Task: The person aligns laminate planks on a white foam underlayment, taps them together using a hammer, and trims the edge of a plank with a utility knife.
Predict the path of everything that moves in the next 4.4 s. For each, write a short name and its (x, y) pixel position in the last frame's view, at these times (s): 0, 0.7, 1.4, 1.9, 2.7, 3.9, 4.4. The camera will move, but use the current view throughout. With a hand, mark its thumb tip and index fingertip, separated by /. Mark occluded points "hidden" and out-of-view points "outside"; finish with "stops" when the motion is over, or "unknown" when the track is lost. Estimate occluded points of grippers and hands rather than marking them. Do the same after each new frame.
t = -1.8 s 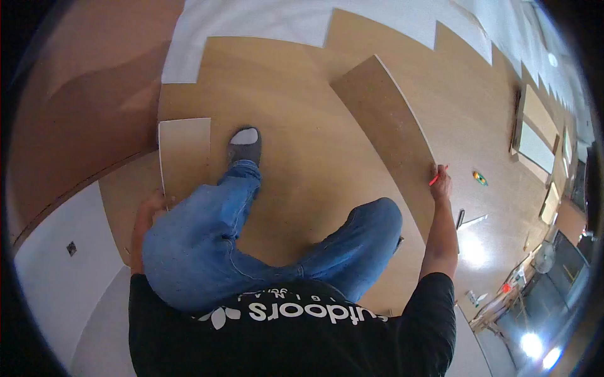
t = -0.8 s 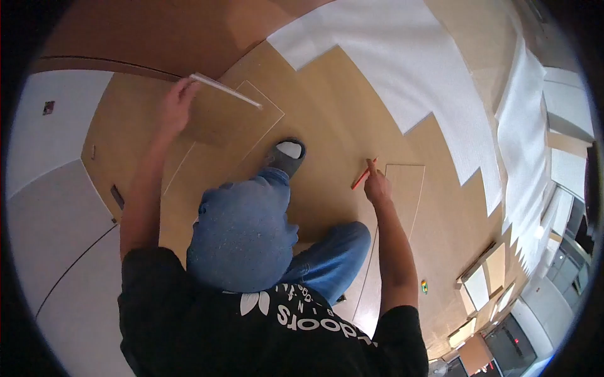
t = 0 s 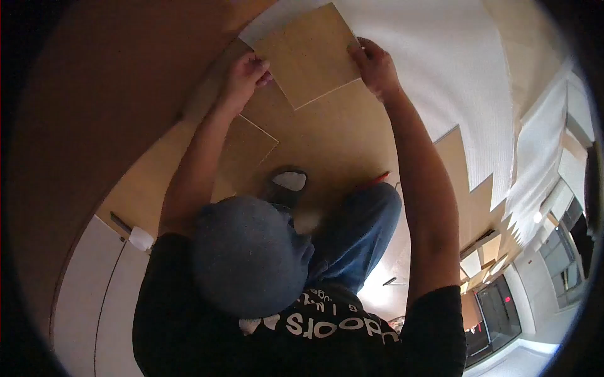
short laminate plank offcut: (308, 55) (302, 45) (307, 47) (301, 42) (310, 50) (324, 66) (327, 62)
left hand: (265, 61)/(265, 66) (252, 40)/(250, 41) (260, 42)/(256, 49) (273, 57)/(261, 50) (323, 30)/(321, 15) (356, 19)/(347, 14) (354, 19)/(350, 13)
right hand: (352, 47)/(352, 42) (334, 13)/(337, 9) (339, 18)/(341, 22) (337, 31)/(336, 19) (375, 61)/(374, 57) (378, 72)/(385, 75) (377, 75)/(384, 78)

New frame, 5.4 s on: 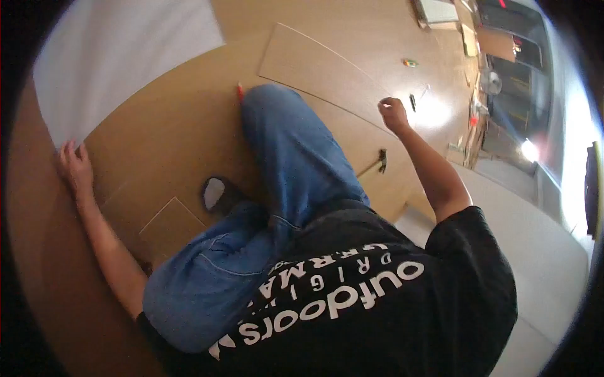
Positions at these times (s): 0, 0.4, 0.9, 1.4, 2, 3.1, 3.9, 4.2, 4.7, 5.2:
short laminate plank offcut: (97, 170) (108, 191) (108, 191) (113, 163) (113, 163) (111, 171) (118, 173) (121, 168) (123, 158) (125, 162)
claw hammer with yellowish handle: (372, 166) (372, 166) (386, 163) (218, 49) (128, 94) (117, 91) (128, 81) (137, 73) (150, 66) (150, 66)
left hand: (81, 144)/(74, 137) (176, 193)/(177, 184) (228, 204)/(234, 196) (97, 139)/(92, 134) (101, 123)/(99, 125) (94, 127)/(93, 135) (97, 119)/(94, 128) stops
right hand: (379, 105)/(381, 104) (383, 176)/(386, 179) (381, 149)/(377, 152) (263, 53)/(270, 44) (165, 82)/(173, 67) (131, 88)/(134, 73) (140, 81)/(147, 67) (146, 77)/(151, 61) (149, 103)/(151, 91) (145, 104)/(150, 91)

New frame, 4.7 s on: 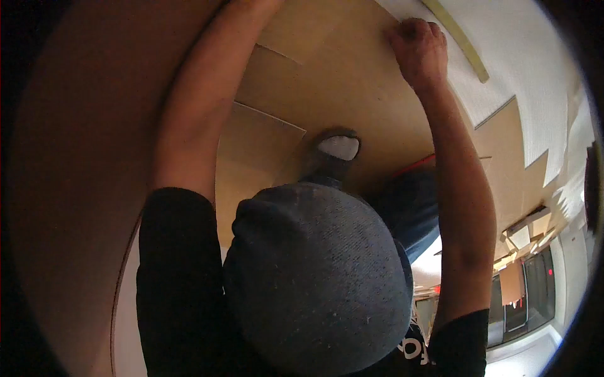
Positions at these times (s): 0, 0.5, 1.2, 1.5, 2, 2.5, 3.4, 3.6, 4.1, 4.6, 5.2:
short laminate plank offcut: (302, 26) (293, 29) (290, 22) (300, 19) (291, 22) (290, 24) (300, 27) stops
medium-length laminate plank: (255, 156) (255, 156) (255, 156) (255, 156) (255, 156) (255, 156) (255, 156) (255, 156) (255, 156) (255, 156) (252, 122)
red pencil: (418, 163) (418, 163) (418, 163) (418, 163) (418, 163) (418, 163) (418, 163) (418, 163) (418, 163) (432, 157) (450, 157)
claw hammer with yellowish handle: (453, 33) (453, 33) outside hidden hidden hidden (401, 105) (402, 124) (396, 114) (414, 122) (414, 122)
left hand: outside outside outside outside outside outside outside outside outside (262, 99)/(246, 77) (238, 168)/(215, 154)
right hand: (391, 32)/(403, 27) (390, 28)/(404, 26) (425, 4)/outside outside outside outside (416, 120)/(413, 96) (413, 136)/(408, 115) (413, 123)/(409, 105) (411, 165)/(422, 163) (442, 170)/(448, 160)

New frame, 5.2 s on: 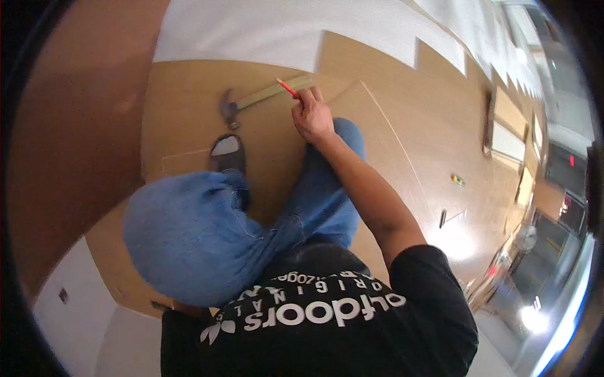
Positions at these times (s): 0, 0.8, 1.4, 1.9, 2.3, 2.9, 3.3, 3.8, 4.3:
medium-length laminate plank: (186, 164) (149, 121) (291, 70) (263, 6) (277, 13) (261, 29) (281, 9) (302, 17) (278, 7)
red pencil: (288, 89) (395, 150) hidden hidden hidden (384, 127) stops
claw hammer with yellowish handle: (260, 96) (260, 96) (311, 87) (349, 83) (374, 82) (384, 94) stops
left hand: (196, 217)/(178, 214) (141, 183)/(141, 183) (321, 23)/(300, 34) (227, 34)/(224, 45) (248, 26)/(236, 39) (295, 26)/(275, 32) (251, 20)/(231, 25) (235, 18)/(219, 23) (247, 20)/(228, 24)
right hand: (305, 106)/(304, 98) (379, 156)/(389, 151) (323, 116)/(326, 104) (270, 93)/(271, 82) (371, 98)/(378, 98) (358, 78)/(351, 81) (335, 78)/(335, 85) (311, 84)/(304, 99) (317, 86)/(306, 90)

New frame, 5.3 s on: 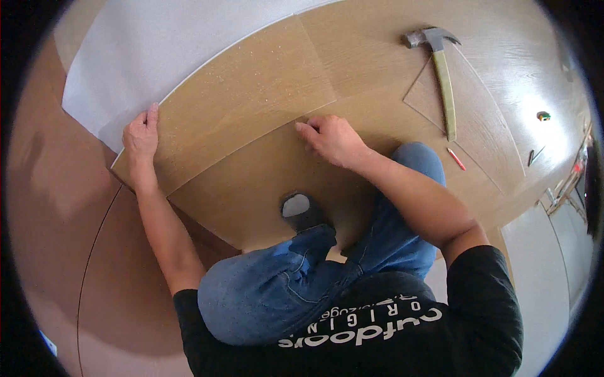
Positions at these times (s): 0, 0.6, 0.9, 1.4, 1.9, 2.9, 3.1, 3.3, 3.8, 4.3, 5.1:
medium-length laminate plank: (231, 102) (234, 99) (224, 105) (230, 107) (231, 104) (229, 96) (228, 94) (230, 99) (245, 92) (257, 84) (255, 89)
claw hammer with yellowish handle: (443, 80) (443, 80) (443, 80) (443, 80) (443, 80) (443, 80) (443, 80) (443, 80) (443, 80) (452, 76) (444, 47)
left hand: (155, 104)/(151, 117) (157, 101)/(155, 112) (151, 100)/(153, 109) (149, 101)/(148, 109) (164, 86)/(172, 98) (165, 102)/(165, 110) (169, 99)/(169, 108) (172, 101)/(168, 107) (185, 94)/(161, 96) (185, 109)/(159, 98) (183, 95)/(169, 105)
right hand: (300, 127)/(311, 140) (317, 47)/(310, 40) (293, 26)/(281, 17) (287, 20)/(285, 12) (321, 7)/(317, 3) (330, 1)/outside (330, 3)/(330, 1) (331, 5)/(330, 3) (361, 4)/outside (438, 56)/(454, 54) (424, 37)/(438, 23)

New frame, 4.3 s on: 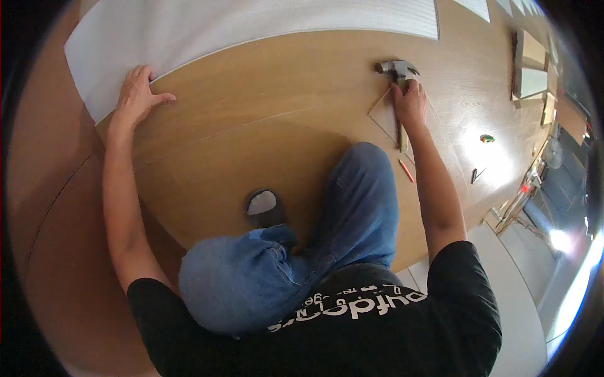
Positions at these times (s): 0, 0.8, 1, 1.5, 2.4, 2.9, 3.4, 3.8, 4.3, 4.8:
medium-length laminate plank: (241, 87) (238, 90) (231, 93) (230, 91) (222, 93) (198, 111) (210, 104) (217, 105) (201, 112) (204, 108)
claw hammer with yellowish handle: (403, 99) (401, 73) (338, 22) hidden hidden hidden hidden (251, 16) (249, 19) (239, 24)
left hand: (171, 93)/(152, 76) (175, 79)/(158, 86) (165, 70)/(157, 83) (161, 70)/(156, 75) (166, 66)/(160, 83) (161, 71)/(158, 84) (169, 67)/(165, 80) (180, 62)/(177, 73) (155, 72)/(153, 86) (155, 77)/(156, 92)
right hand: (394, 85)/(407, 84) (386, 66)/(399, 57) (349, 36)/(354, 24) (323, 14)/(328, 5) (318, 13)/(326, 3) (294, 16)/(303, 4) (276, 16)/(284, 4) (274, 14)/(274, 0) (274, 16)/(272, 1) (268, 17)/(265, 1)

